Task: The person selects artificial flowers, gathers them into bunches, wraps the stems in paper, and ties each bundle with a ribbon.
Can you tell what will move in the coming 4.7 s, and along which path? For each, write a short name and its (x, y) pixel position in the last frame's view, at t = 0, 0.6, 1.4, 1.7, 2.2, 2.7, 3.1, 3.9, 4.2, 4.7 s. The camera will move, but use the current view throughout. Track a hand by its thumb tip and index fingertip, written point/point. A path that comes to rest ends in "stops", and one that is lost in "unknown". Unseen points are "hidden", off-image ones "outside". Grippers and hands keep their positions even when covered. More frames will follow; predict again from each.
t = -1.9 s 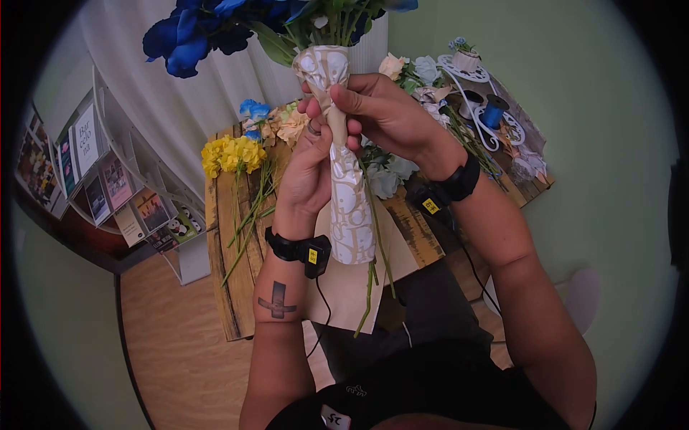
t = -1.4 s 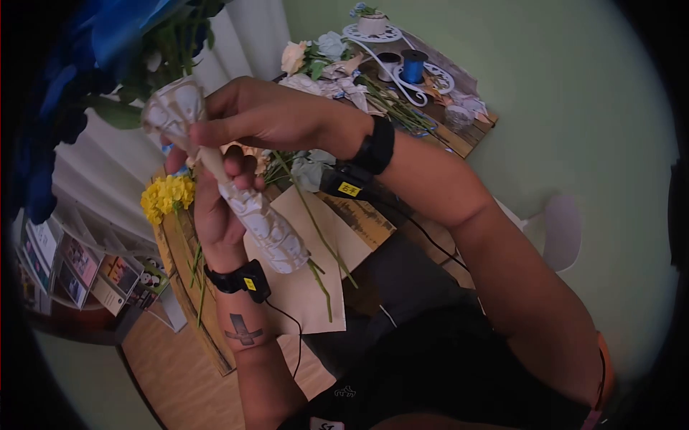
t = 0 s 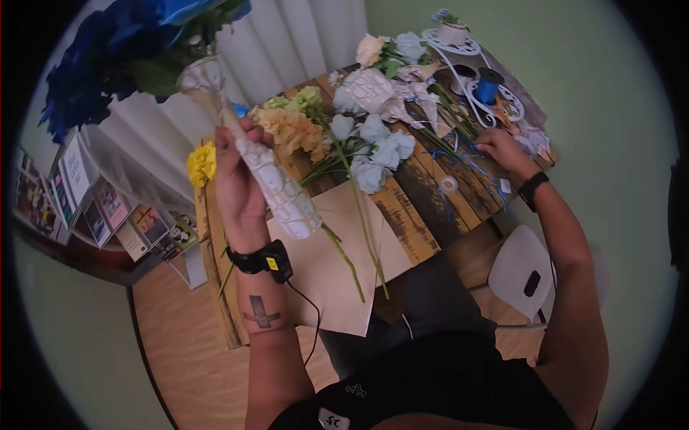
blue flower bouquet wrapped in patterned paper: (200, 77) (213, 80) (221, 79) (213, 78) (224, 75) (256, 64) (276, 63) (244, 63) (238, 64) (249, 64)
short blue ribbon scrap: (474, 147) (496, 99) (309, 104) (316, 124) (458, 115) hidden hidden hidden hidden hidden
blue ribbon scrap: hidden hidden hidden hidden hidden (469, 163) (477, 162) (508, 74) (483, 99) hidden
left hand: (227, 140)/(224, 132) (223, 127)/(221, 123) (232, 137)/(221, 123) (227, 146)/(231, 124) (239, 147)/(247, 122) (261, 132)/(267, 119) (272, 134)/(276, 121) (247, 137)/(251, 124) (244, 135)/(247, 121) (253, 134)/(257, 119)
right hand: (478, 148)/(480, 145) (495, 96)/(497, 98) (320, 109)/(316, 106) (301, 105)/(287, 106) (460, 119)/(455, 110) (484, 165)/(479, 162) (483, 156)/(484, 158) (512, 71)/(507, 76) (488, 98)/(484, 98) (446, 157)/(438, 154)

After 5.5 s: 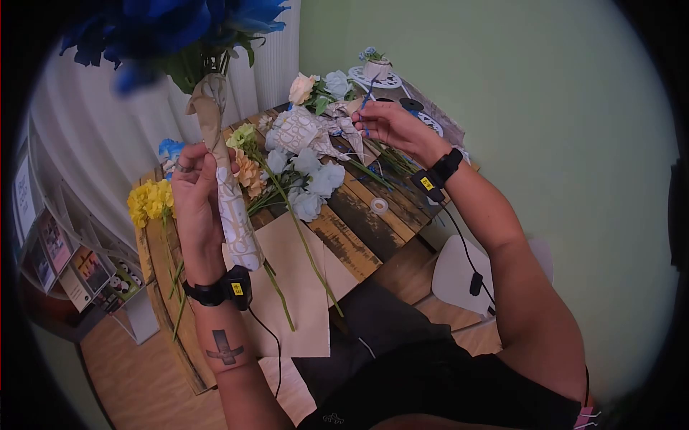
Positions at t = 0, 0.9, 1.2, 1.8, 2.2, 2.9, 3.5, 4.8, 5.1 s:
blue flower bouquet wrapped in patterned paper: (209, 91) (263, 99) (268, 100) (285, 108) (298, 121) (306, 132) (307, 134) (319, 113) (315, 121)
blue ribbon piece: (364, 105) (242, 131) (234, 156) (250, 166) (258, 169) (251, 159) (249, 159) (279, 133) (280, 134)
left hand: (208, 155)/(210, 146) (240, 155)/(220, 134) (251, 155)/(246, 143) (257, 160)/(247, 160) (267, 165)/(257, 163) (272, 164)/(263, 162) (268, 163)/(263, 164) (268, 151)/(268, 145) (273, 158)/(275, 144)
right hand: (364, 107)/(359, 112) (255, 144)/(246, 141) (271, 148)/(266, 150) (276, 175)/(270, 146) (274, 166)/(269, 147) (275, 165)/(275, 164) (276, 163)/(279, 168) (281, 127)/(286, 137) (280, 122)/(287, 140)

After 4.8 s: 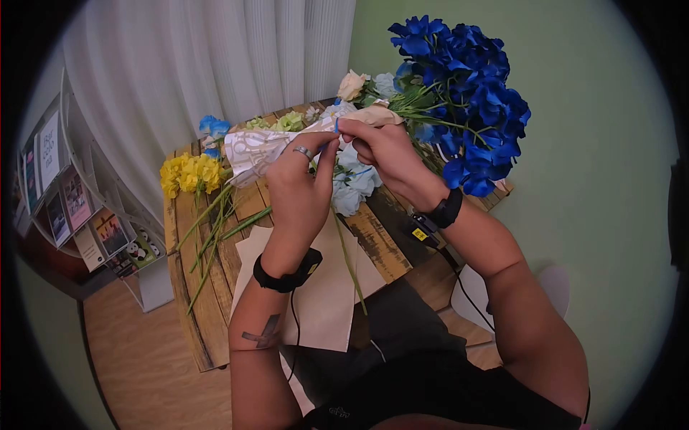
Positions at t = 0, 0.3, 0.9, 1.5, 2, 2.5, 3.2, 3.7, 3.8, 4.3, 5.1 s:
blue flower bouquet wrapped in patterned paper: (382, 114) (377, 121) (373, 115) (381, 109) (376, 114) (362, 141) (366, 175) (363, 192) stops
blue ribbon piece: (337, 127) (338, 127) (339, 130) (348, 125) (356, 135) (361, 178) (371, 201) (377, 211) stops
left hand: (331, 143)/(332, 137) (334, 150)/(341, 137) (333, 157)/(332, 144) (339, 163)/(342, 158) (338, 156)/(338, 153) (355, 171)/(357, 173) (366, 201)/(381, 192) (369, 209)/(379, 202) (368, 208)/(373, 204) (370, 206)/(370, 206) (374, 206)/(373, 206)
right hand: (345, 122)/(347, 132) (345, 117)/(349, 135) (349, 108)/(355, 133) (354, 107)/(361, 128) (362, 129)/(381, 142) (360, 177)/(376, 181) (372, 204)/(365, 203) (382, 212)/(383, 215) (381, 213)/(384, 216) (384, 211)/(381, 214) (382, 213)/(377, 205)

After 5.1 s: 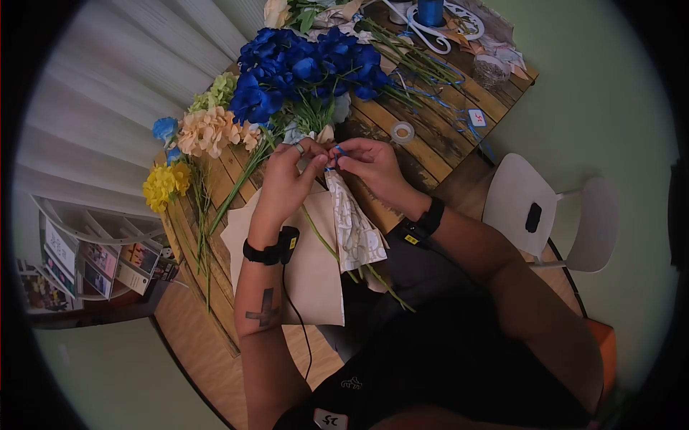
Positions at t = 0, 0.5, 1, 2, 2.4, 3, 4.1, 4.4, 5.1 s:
blue ribbon piece: (333, 159) (329, 167) (329, 169) (332, 167) (329, 158) (330, 165) (316, 167) (316, 167) (319, 175)
left hand: (324, 158)/(323, 158) (322, 155)/(321, 156) (319, 157)/(317, 155) (329, 154)/(326, 151) (330, 173)/(327, 170) (321, 175)/(318, 171) (314, 170)/(315, 169) (314, 170)/(314, 170) (309, 177)/(312, 173)
right hand: (341, 160)/(334, 150) (338, 163)/(337, 157) (339, 165)/(340, 159) (334, 165)/(333, 162) (335, 169)/(333, 167) (334, 168)/(330, 162) (333, 169)/(330, 163) (324, 174)/(321, 168) (331, 171)/(327, 169)

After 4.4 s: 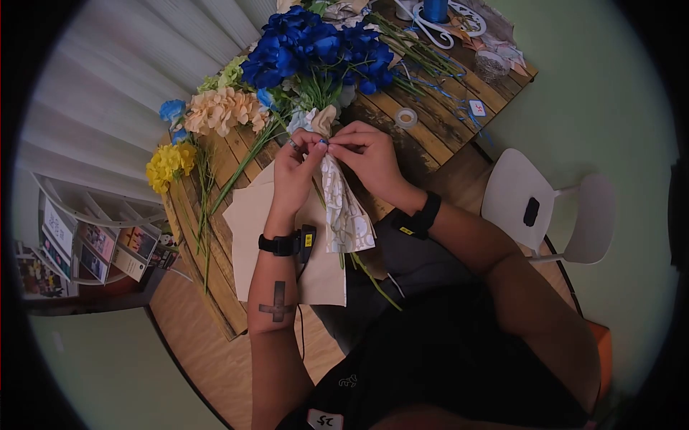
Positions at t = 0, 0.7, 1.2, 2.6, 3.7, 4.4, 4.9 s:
blue ribbon piece: (325, 142) (328, 150) (330, 146) (326, 149) (323, 157) stops
left hand: (323, 145)/(323, 145) (319, 150)/(323, 146) (324, 151)/(323, 146) (322, 155)/(323, 151) (318, 161)/(316, 157) (314, 160)/(311, 149) (312, 157)/(308, 146)
right hand: (333, 149)/(330, 144) (339, 147)/(335, 145) (337, 146)/(335, 142) (332, 149)/(326, 145) (329, 159)/(327, 155) stops

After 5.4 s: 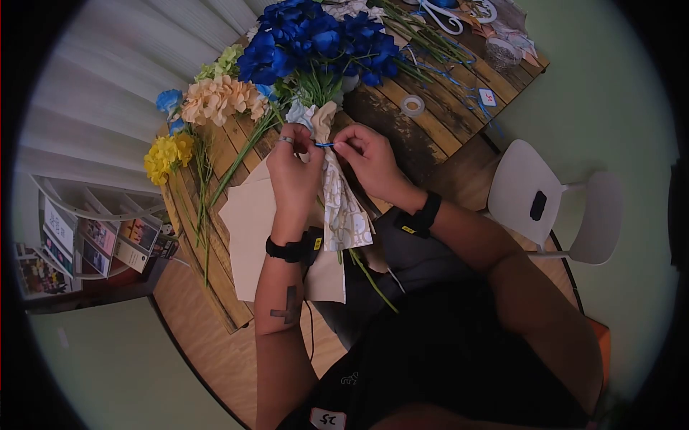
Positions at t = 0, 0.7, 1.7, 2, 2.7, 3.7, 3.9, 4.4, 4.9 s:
blue flower bouquet wrapped in patterned paper: (323, 109) (323, 109) (332, 69) (283, 7) (152, 90) (127, 196) (144, 180) (203, 33) outside
blue ribbon piece: (324, 145) (326, 144) (333, 119) (290, 96) (255, 225) (199, 226) (217, 208) (266, 88) outside
left hand: (314, 145)/(307, 137) (313, 146)/(306, 138) (284, 183)/(283, 169) (356, 221)/(316, 182) (224, 272)/(186, 195) (165, 232)/(171, 186) (184, 218)/(190, 172) (236, 214)/(230, 138) (238, 275)/(235, 267)
right hand: (338, 145)/(337, 143) (341, 143)/(341, 143) (334, 141)/(335, 97) (285, 133)/(298, 46) (274, 270)/(258, 221) (345, 277)/(342, 282) (357, 246)/(352, 253) (387, 211)/(382, 221) (436, 15)/(437, 37)

